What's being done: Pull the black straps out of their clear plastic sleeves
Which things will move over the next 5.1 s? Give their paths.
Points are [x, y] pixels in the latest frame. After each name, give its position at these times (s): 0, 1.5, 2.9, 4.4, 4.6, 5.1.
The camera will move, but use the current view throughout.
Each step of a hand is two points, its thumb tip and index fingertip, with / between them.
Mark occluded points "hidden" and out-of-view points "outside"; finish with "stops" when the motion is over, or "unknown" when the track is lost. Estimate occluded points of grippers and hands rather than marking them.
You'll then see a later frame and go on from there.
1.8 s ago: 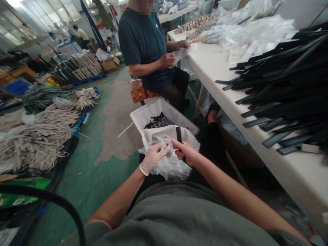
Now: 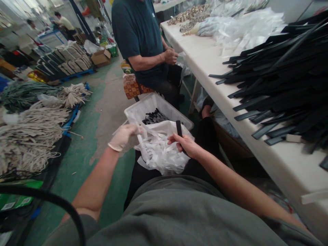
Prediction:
black strap: [179, 131] [158, 155] [151, 152] [163, 169] [156, 188] [166, 187]
clear plastic sleeve: hidden [144, 149] [128, 153] [163, 169] [161, 187] [171, 185]
left hand: [133, 125]/[135, 129] [151, 146]/[153, 150] [139, 149]/[146, 147] [115, 147]/[119, 142] [135, 138]/[142, 136] [167, 150]/[174, 148]
right hand: [172, 133]/[169, 140] [151, 161]/[158, 173] [154, 154]/[151, 145] [192, 157]/[190, 161] [175, 154]/[174, 158] [172, 123]/[166, 125]

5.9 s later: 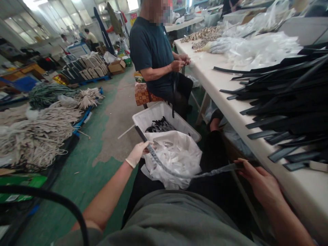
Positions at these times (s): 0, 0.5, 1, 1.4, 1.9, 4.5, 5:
white plastic bag of sleeves: [173, 157] [173, 157] [173, 157] [174, 157] [172, 157] [167, 153] [167, 153]
black strap: [179, 176] [177, 114] hidden hidden hidden hidden hidden
clear plastic sleeve: [186, 177] [178, 114] hidden hidden hidden hidden hidden
left hand: [151, 142]/[153, 145] [144, 101]/[145, 101] [172, 166]/[170, 166] [166, 142]/[167, 145] [168, 161]/[168, 165] unknown
right hand: [241, 160]/[239, 163] [210, 131]/[215, 123] [201, 165]/[198, 160] [198, 159]/[195, 159] [177, 141]/[170, 149] outside outside

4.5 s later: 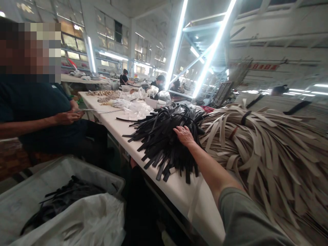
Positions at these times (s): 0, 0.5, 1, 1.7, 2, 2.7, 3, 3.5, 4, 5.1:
bunch of black straps: hidden [173, 135] [144, 154] outside outside outside outside outside outside outside
right hand: [179, 133]/[173, 130] [172, 136]/[171, 136] [143, 155]/[141, 154] outside outside outside outside outside outside outside

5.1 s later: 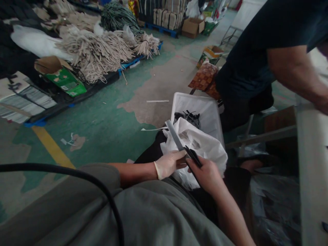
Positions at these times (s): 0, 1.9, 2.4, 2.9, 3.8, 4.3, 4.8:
white plastic bag of sleeves: [197, 149] [197, 149] [197, 149] [197, 149] [197, 149] [195, 158] [200, 162]
bunch of black straps: [194, 158] [223, 189] [302, 212] [263, 178] outside hidden hidden
black strap: [179, 145] [197, 169] [185, 196] [198, 200] hidden hidden hidden
clear plastic sleeve: [174, 135] [191, 161] [193, 205] [202, 199] hidden hidden hidden
left hand: [184, 147]/[185, 152] [185, 147]/[191, 157] [200, 144]/[201, 143] [236, 186]/[229, 186] unknown
right hand: [191, 163]/[193, 172] [209, 183]/[204, 179] [263, 200]/[246, 196] [248, 176]/[234, 169] outside unknown

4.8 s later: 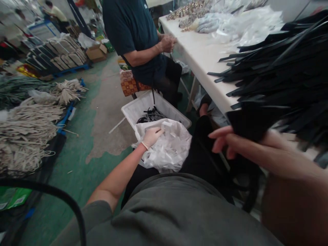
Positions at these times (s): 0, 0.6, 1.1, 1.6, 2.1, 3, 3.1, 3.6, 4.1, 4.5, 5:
bunch of black straps: hidden [205, 136] [206, 136] [198, 117] [184, 119] [184, 128] [184, 129] [181, 132] [186, 128] [185, 126] [183, 146]
left hand: [163, 129]/[164, 131] [182, 158]/[174, 153] unknown

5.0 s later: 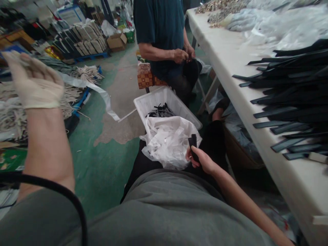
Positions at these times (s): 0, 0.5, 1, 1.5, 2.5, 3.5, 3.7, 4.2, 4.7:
bunch of black straps: [194, 147] [178, 150] [173, 150] [182, 148] [173, 146] [188, 158] [185, 154] [175, 152] [231, 164]
black strap: hidden [171, 150] [168, 148] [164, 145] [158, 146] [165, 148] [169, 151] [157, 145] [164, 168]
clear plastic sleeve: [95, 89] [138, 141] [148, 141] [141, 137] [136, 140] [143, 140] [145, 140] [151, 142] [167, 171]
left hand: [22, 57]/[41, 51] [155, 138]/[155, 141] [162, 140]/[163, 143] [152, 135]/[152, 138] [149, 139]/[152, 141] [153, 138]/[154, 140] [156, 140]/[157, 142] [159, 145]/[166, 148] [138, 118]/[141, 116]
right hand: [191, 146]/[187, 154] [171, 156]/[176, 163] [169, 154]/[171, 159] [173, 150]/[179, 158] [164, 150]/[171, 157] [175, 163]/[171, 154] [179, 157]/[171, 151] [170, 150]/[163, 150] [213, 173]/[210, 178]

